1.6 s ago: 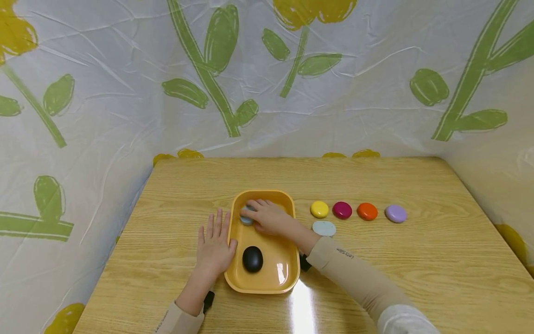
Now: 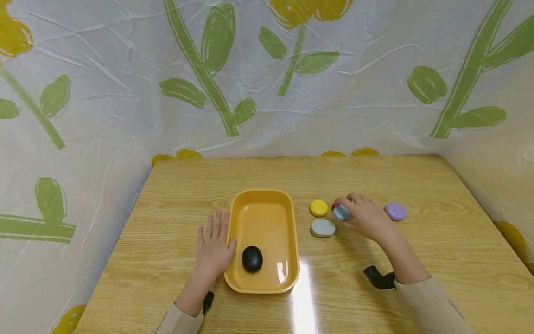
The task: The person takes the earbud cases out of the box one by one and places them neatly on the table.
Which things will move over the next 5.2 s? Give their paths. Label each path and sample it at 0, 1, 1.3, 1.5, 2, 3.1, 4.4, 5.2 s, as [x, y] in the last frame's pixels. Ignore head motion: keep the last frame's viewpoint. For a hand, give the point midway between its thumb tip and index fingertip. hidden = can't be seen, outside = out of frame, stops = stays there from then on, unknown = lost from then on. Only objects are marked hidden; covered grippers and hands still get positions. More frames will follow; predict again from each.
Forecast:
blue earbud case: [342, 212] [351, 228] stops
black earbud case: [252, 259] [252, 259] [252, 259] [252, 259] [252, 259] [252, 256] [375, 217] [377, 229]
right hand: [348, 215] [353, 229] [349, 219] [331, 210] [271, 231] [255, 264] [376, 215] [380, 227]

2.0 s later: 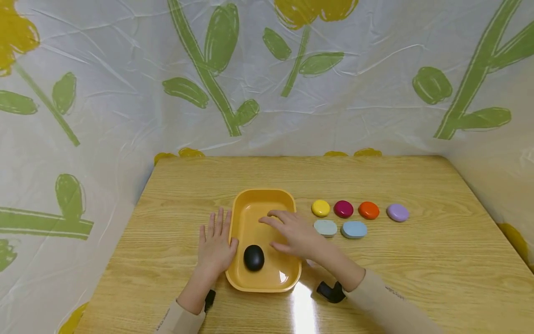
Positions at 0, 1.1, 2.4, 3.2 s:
black earbud case: [254, 258] [255, 257] [378, 218] [380, 230]
right hand: [274, 233] [258, 265] [380, 217] [383, 228]

